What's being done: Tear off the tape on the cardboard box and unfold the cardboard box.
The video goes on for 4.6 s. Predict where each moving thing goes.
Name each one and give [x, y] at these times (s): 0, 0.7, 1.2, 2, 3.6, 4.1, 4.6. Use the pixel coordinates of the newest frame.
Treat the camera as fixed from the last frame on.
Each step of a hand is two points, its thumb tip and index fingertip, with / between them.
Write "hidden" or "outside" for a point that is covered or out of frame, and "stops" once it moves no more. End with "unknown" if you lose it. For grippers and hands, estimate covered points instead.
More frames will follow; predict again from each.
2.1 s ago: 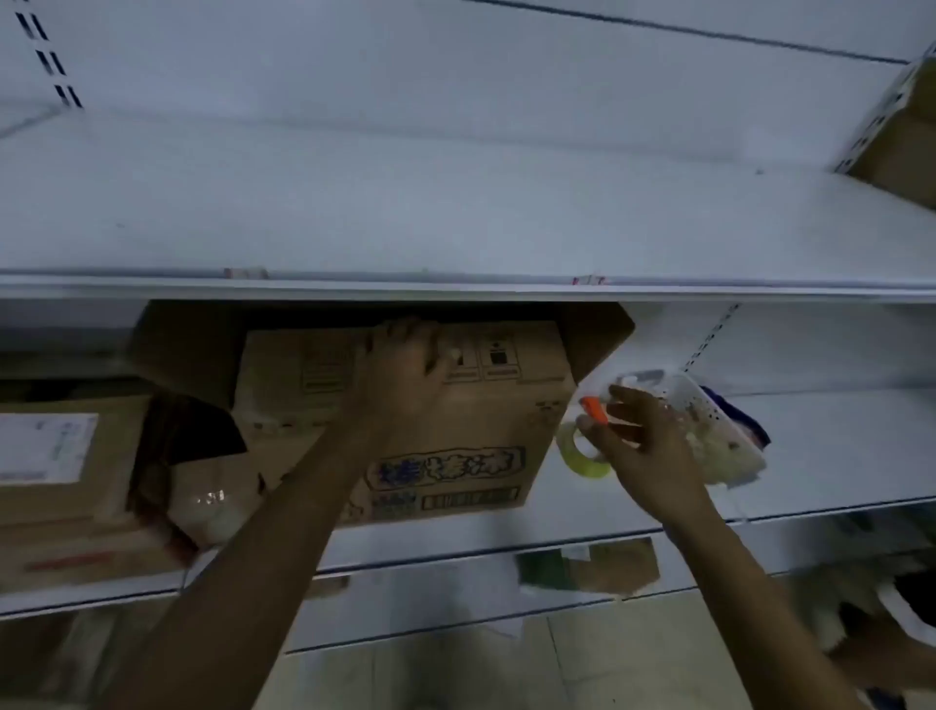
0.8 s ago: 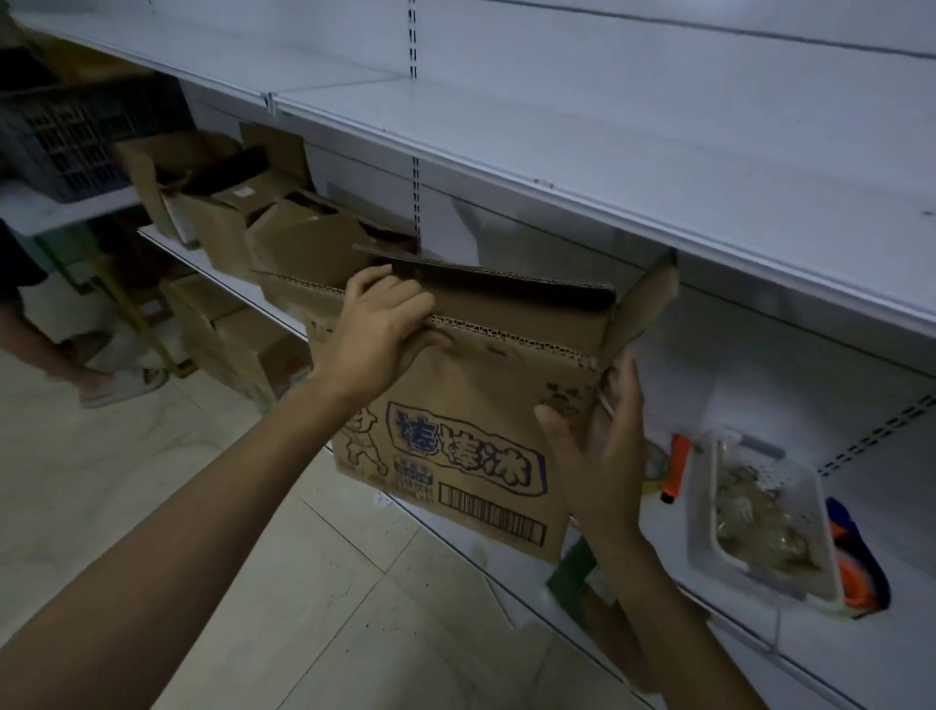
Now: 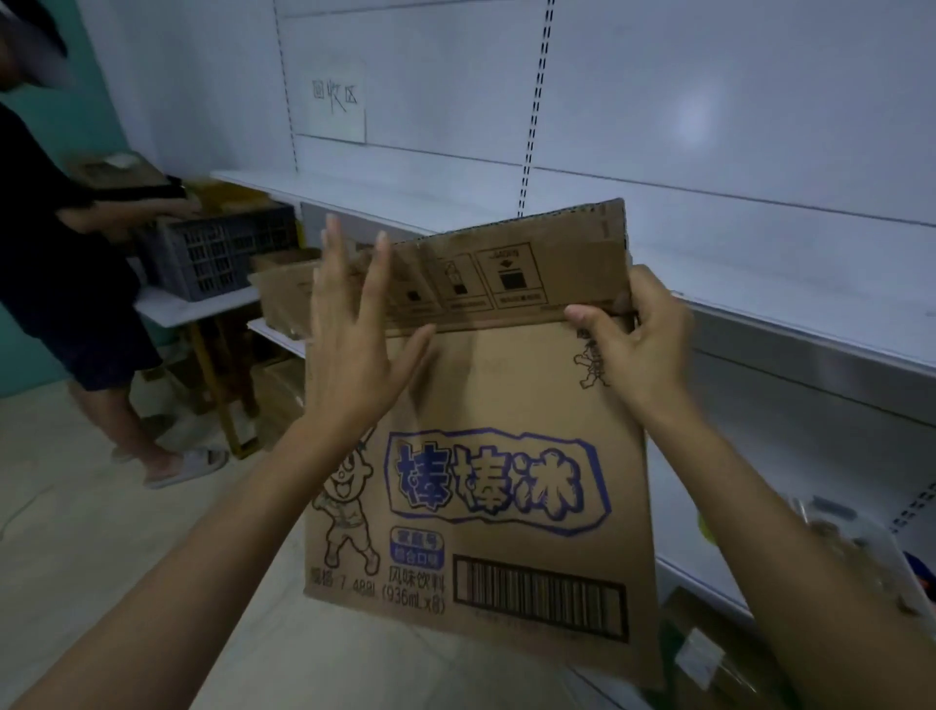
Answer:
brown cardboard box with blue print: [475, 447] [615, 212] [644, 216] [613, 191] [527, 174] stops
left hand: [428, 319]/[376, 235] [486, 232]/[463, 210] [668, 161]/[621, 146] [504, 186]/[497, 177] [539, 214]/[540, 193] [547, 202]/[540, 197] [544, 200]/[554, 197]
right hand: [570, 305]/[589, 293] [821, 34]/[853, 10] [750, 128]/[754, 144] [619, 131]/[643, 123] [527, 146]/[548, 115] unknown

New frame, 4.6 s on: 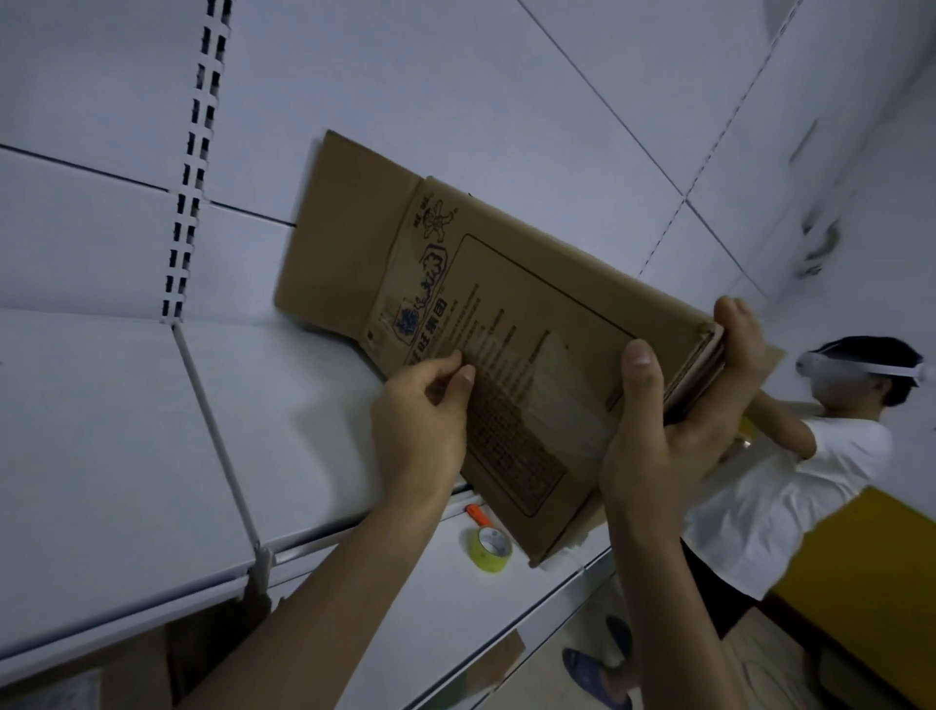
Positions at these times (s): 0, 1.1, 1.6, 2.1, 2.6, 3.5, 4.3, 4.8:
brown cardboard box with blue print: [534, 359] [535, 358] [532, 354] [538, 361] [537, 354] [539, 355] [608, 376] [748, 439]
left hand: [467, 366]/[458, 348] [550, 392]/[544, 411] [470, 369]/[471, 357] [474, 368]/[475, 357] [479, 348]/[474, 314] [476, 358]/[459, 334] [626, 381]/[617, 266] [716, 408]/[696, 286]
right hand: [650, 349]/[717, 315] [638, 335]/[691, 302] [630, 335]/[688, 302] [630, 333]/[687, 300] [632, 329]/[686, 299] [630, 328]/[682, 295] [673, 383]/[815, 348] [814, 417]/[910, 376]

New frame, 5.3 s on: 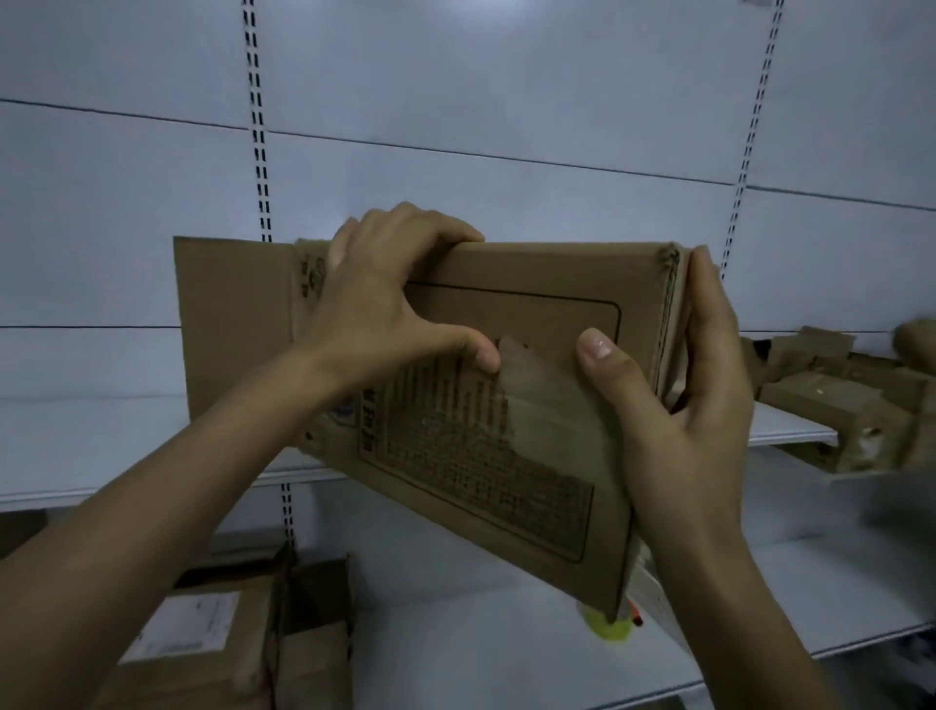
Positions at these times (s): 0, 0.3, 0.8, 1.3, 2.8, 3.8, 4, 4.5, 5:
brown cardboard box with blue print: [483, 388] [425, 317] [331, 410] [316, 406] [291, 405] [268, 403] [268, 401] [306, 399] [341, 401]
left hand: [519, 352]/[491, 240] [520, 254]/[462, 87] [374, 348]/[373, 282] [354, 346]/[346, 286] [343, 338]/[342, 297] [338, 353]/[343, 300] [338, 352]/[342, 299] [346, 445]/[340, 380] [405, 449]/[349, 407]
right hand: [592, 335]/[696, 245] [646, 234]/[713, 131] [513, 367]/[546, 333] [349, 456]/[380, 446] [370, 433]/[379, 443] [376, 429]/[390, 437] [354, 433]/[381, 386] [357, 468]/[363, 413] [421, 368]/[432, 306]

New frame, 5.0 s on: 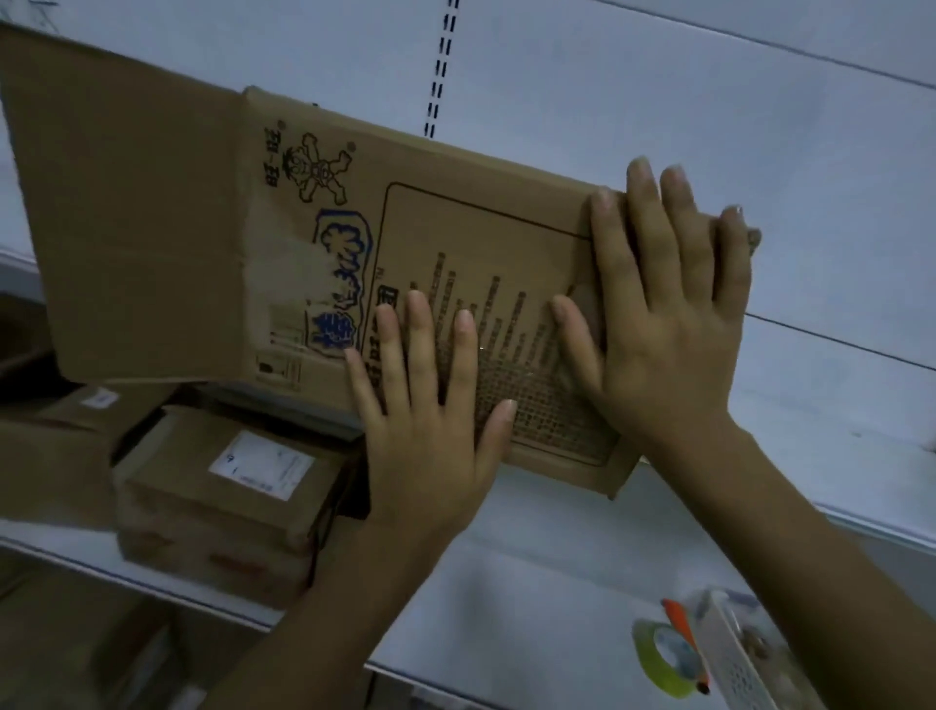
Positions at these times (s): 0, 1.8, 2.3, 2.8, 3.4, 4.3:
brown cardboard box with blue print: [446, 293] [443, 305] [445, 306] [452, 302] [455, 283] [421, 281]
left hand: [506, 385]/[454, 305] [512, 420]/[375, 327] [510, 419]/[376, 325] [500, 422]/[377, 326] [488, 415]/[406, 284] [412, 424]/[414, 298]
right hand: [564, 282]/[614, 194] [502, 354]/[476, 353] unknown

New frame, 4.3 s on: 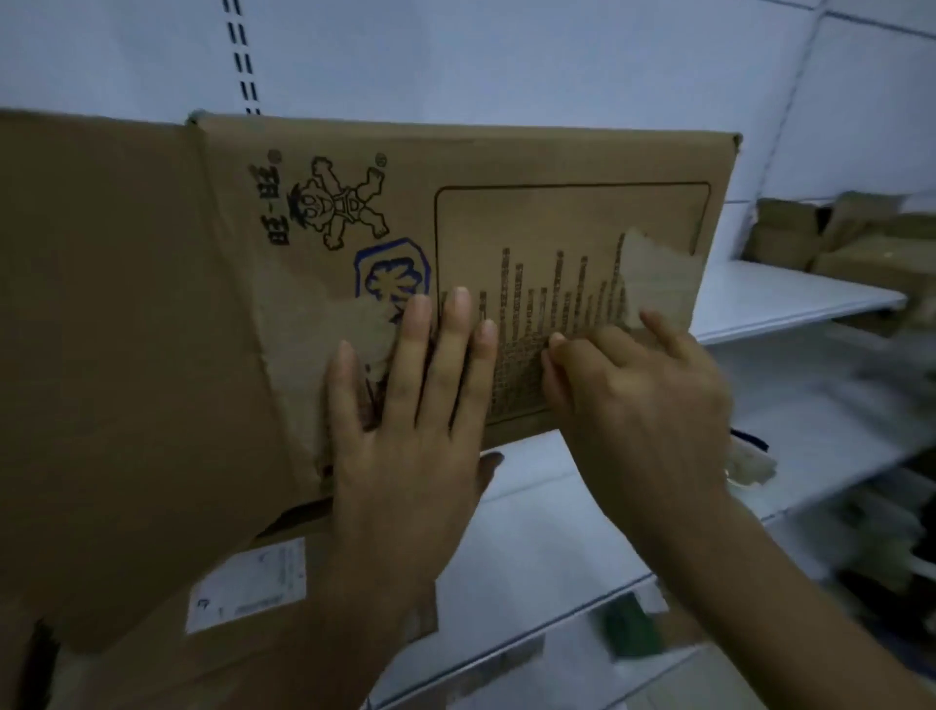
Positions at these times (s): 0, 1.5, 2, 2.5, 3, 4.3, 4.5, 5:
brown cardboard box with blue print: [446, 293] [415, 278] [417, 293] [435, 290] [488, 286] [498, 283] [478, 288] [406, 300]
left hand: [494, 437]/[474, 313] [448, 409]/[465, 324] [452, 417]/[468, 332] [476, 406]/[464, 315] [504, 226]/[493, 116] [493, 323]/[481, 252] [503, 236]/[449, 127] [511, 209]/[434, 128]
right hand: [566, 354]/[575, 368] [569, 327]/[577, 331] [526, 382]/[560, 325] [553, 238]/[664, 101] [579, 280]/[616, 182] [558, 339]/[557, 343] [555, 342]/[560, 345] [541, 342]/[559, 349]

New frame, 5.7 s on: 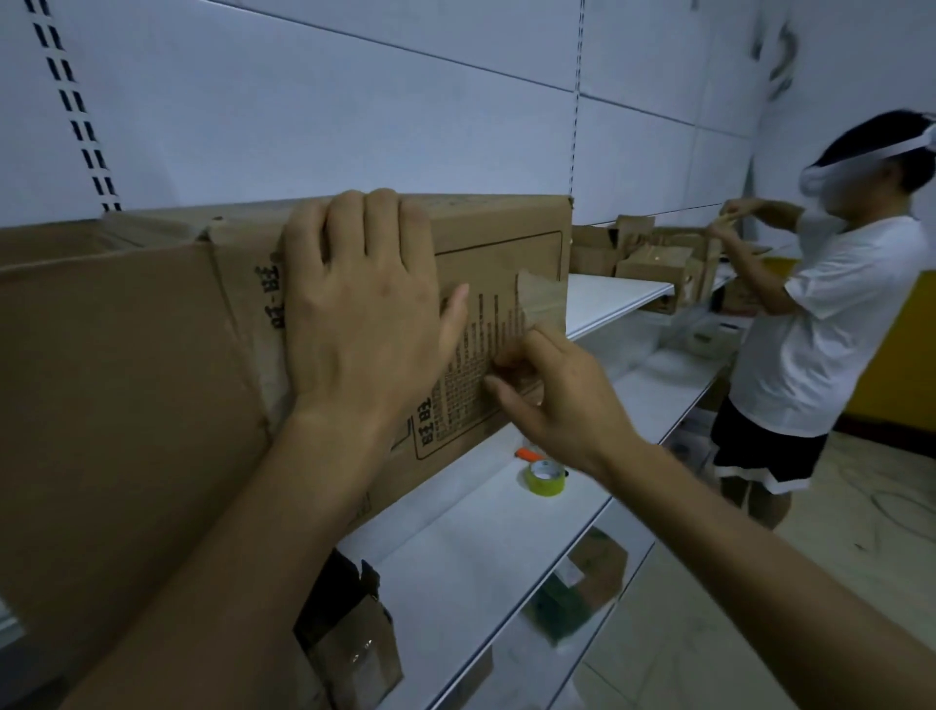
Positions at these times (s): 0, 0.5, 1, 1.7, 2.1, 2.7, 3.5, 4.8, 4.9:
brown cardboard box with blue print: [366, 351] [365, 348] [367, 341] [375, 343] [409, 333] [489, 203] [436, 97] [399, 106] [394, 106]
left hand: [454, 272]/[383, 218] [455, 267]/[381, 216] [449, 272]/[380, 215] [449, 265]/[377, 210] [434, 316]/[394, 235] [551, 272]/[440, 180] [552, 200]/[496, 150] [542, 228]/[497, 202] [544, 225]/[496, 202]
right hand: [489, 376]/[501, 366] [495, 395]/[500, 398] [483, 404]/[489, 396] [503, 366]/[551, 307] [531, 348]/[560, 304] [599, 209]/[570, 173] [511, 116]/[506, 115] [525, 147]/[539, 146] [504, 137]/[519, 136]

